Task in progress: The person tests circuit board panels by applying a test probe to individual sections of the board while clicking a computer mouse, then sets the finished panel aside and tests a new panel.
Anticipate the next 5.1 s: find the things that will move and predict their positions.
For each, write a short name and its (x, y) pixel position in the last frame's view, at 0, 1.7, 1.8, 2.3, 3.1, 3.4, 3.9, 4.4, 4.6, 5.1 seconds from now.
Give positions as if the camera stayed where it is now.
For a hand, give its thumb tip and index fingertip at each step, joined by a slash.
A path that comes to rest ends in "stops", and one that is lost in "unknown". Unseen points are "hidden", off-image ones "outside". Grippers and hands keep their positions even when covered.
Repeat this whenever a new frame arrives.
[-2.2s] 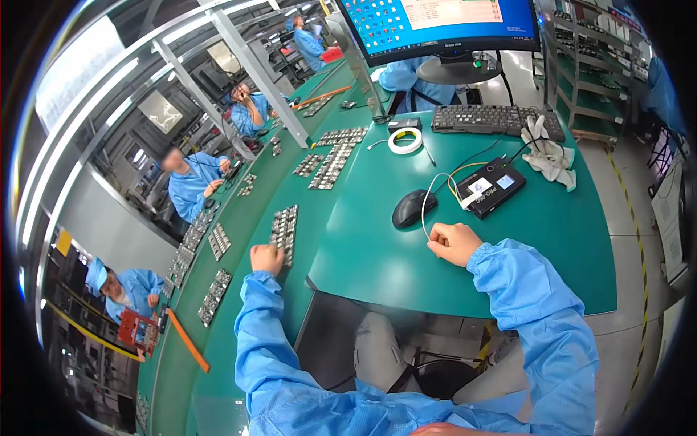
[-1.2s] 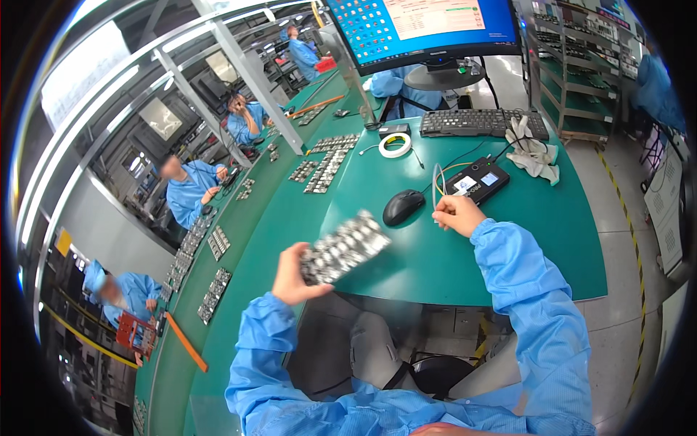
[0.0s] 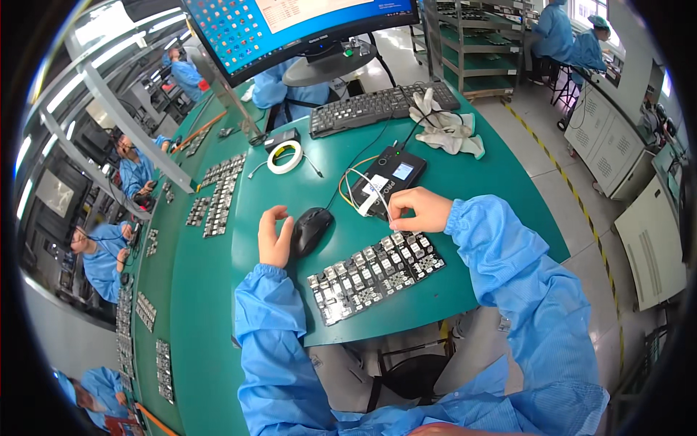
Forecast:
left hand: (290, 221)/(284, 209) (293, 221)/(292, 212) (294, 221)/(292, 211) (301, 227)/(296, 214) (310, 230)/(306, 214) (312, 229)/(306, 213) (311, 229)/(302, 208) (309, 228)/(302, 207) (309, 228)/(301, 208) (303, 224)/(297, 207)
right hand: (393, 228)/(400, 221) (408, 233)/(414, 225) stops

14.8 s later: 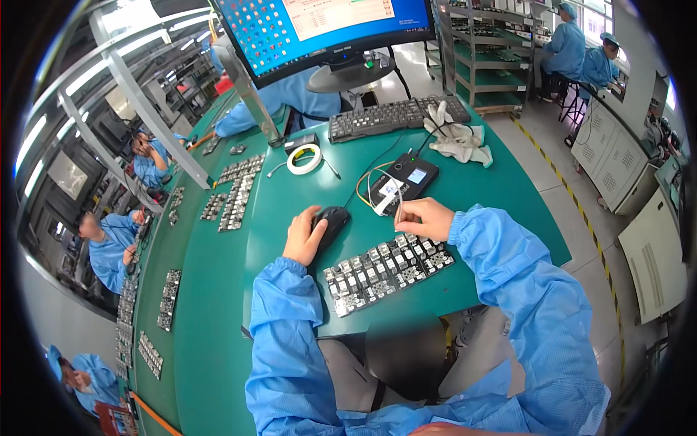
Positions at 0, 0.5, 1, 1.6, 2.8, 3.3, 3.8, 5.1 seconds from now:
white test probe cable: (396, 187) (386, 201) (383, 202) (380, 203) (382, 204) (382, 204) hidden (378, 203)
right hand: (398, 230)/(401, 225) (393, 246)/(397, 241) unknown

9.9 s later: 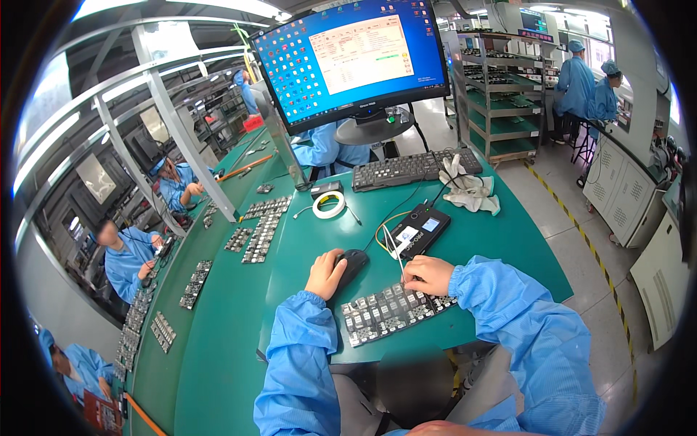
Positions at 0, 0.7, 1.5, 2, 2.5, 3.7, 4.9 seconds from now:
white test probe cable: (395, 246) (395, 246) (381, 236) (377, 255) (377, 255) (371, 256) (371, 255)

